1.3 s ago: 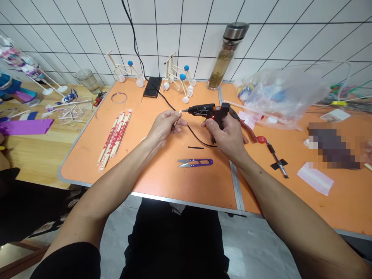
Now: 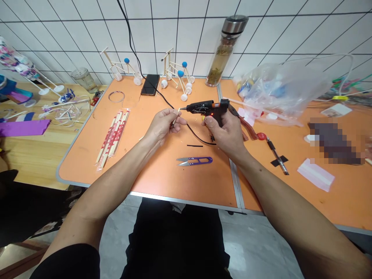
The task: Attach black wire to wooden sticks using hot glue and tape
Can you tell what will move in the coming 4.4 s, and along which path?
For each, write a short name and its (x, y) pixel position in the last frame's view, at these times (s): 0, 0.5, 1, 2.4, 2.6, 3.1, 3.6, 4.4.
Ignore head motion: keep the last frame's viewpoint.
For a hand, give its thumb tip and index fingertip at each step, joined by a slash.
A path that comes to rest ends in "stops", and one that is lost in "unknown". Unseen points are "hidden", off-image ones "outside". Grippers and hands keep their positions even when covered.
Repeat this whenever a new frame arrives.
black hot glue gun: (209, 108) (209, 108) (209, 108) (209, 107) (209, 107) (209, 108) (224, 102) (224, 111)
right hand: (205, 115)/(204, 117) (205, 116)/(204, 117) (205, 115)/(204, 116) (205, 114)/(204, 116) (205, 114)/(204, 116) (203, 115)/(204, 115) (219, 108)/(223, 109) (208, 129)/(206, 131)

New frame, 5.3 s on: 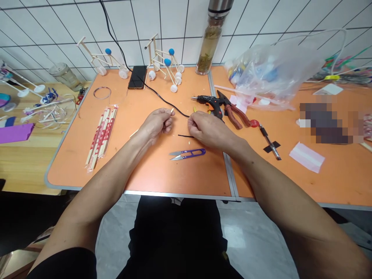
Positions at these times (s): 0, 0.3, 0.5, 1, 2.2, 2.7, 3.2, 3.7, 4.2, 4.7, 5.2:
short wooden stick: (171, 112) (172, 112) (171, 112) (170, 114) (169, 115) (168, 113) (170, 114) (172, 116) (175, 110) (179, 110) (182, 112)
short black wire piece: (186, 136) (186, 136) (184, 136) (185, 134) (183, 123) (185, 121) (182, 122) (183, 123) (185, 113) stops
left hand: (173, 113)/(173, 114) (174, 115)/(174, 116) (174, 114)/(174, 116) (174, 123)/(173, 119) (178, 124)/(176, 123) (177, 122)/(175, 122) (180, 123)/(177, 123) (182, 126)/(178, 125) (177, 115)/(177, 115) (180, 113)/(180, 116) (181, 114)/(181, 118)
right hand: (193, 126)/(191, 131) (191, 134)/(191, 138) (193, 132)/(190, 136) (194, 132)/(186, 131) (191, 121)/(183, 116) (199, 118)/(190, 121) (187, 120)/(185, 120) (184, 125)/(186, 128) (187, 115)/(190, 117) (183, 111)/(190, 116) (181, 110)/(189, 117)

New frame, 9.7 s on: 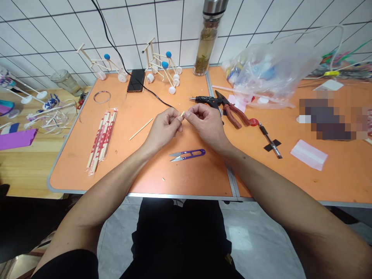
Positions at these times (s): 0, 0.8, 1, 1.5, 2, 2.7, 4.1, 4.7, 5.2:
short black wire piece: hidden hidden hidden hidden hidden (184, 115) hidden (188, 122) (181, 116)

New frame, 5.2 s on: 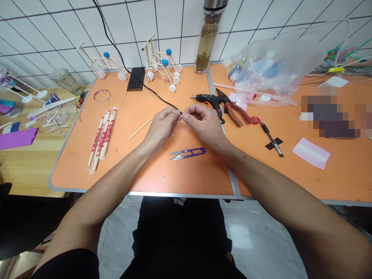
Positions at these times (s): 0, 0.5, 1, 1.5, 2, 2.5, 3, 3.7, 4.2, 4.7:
short black wire piece: (181, 114) (182, 114) (182, 115) (182, 115) (182, 116) (184, 115) (189, 116) (188, 118) (180, 111) (182, 119)
left hand: (180, 115)/(177, 120) (182, 115)/(179, 120) (184, 116)/(178, 122) (185, 117)/(178, 123) (183, 118)/(178, 124) (182, 113)/(178, 118) (181, 115)/(187, 109) (182, 114)/(188, 113) (181, 106)/(181, 109) (176, 110)/(182, 111)
right hand: (179, 115)/(184, 120) (178, 113)/(184, 119) (178, 114)/(185, 118) (177, 113)/(184, 116) (182, 116)/(183, 119) (185, 115)/(187, 119) (182, 108)/(190, 112) (181, 109)/(189, 113) (179, 112)/(183, 113) (177, 112)/(184, 121)

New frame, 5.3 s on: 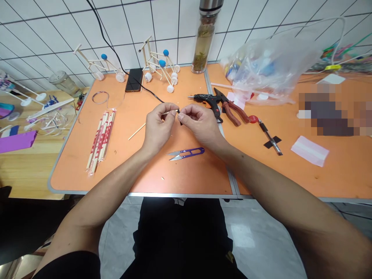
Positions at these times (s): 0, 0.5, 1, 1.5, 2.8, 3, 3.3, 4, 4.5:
right hand: (172, 114)/(181, 119) (176, 113)/(182, 118) (176, 113)/(184, 118) (177, 111)/(182, 112) (175, 115)/(181, 111) (175, 115)/(181, 113) (175, 113)/(182, 117) (175, 111)/(183, 116) (178, 112)/(185, 116)

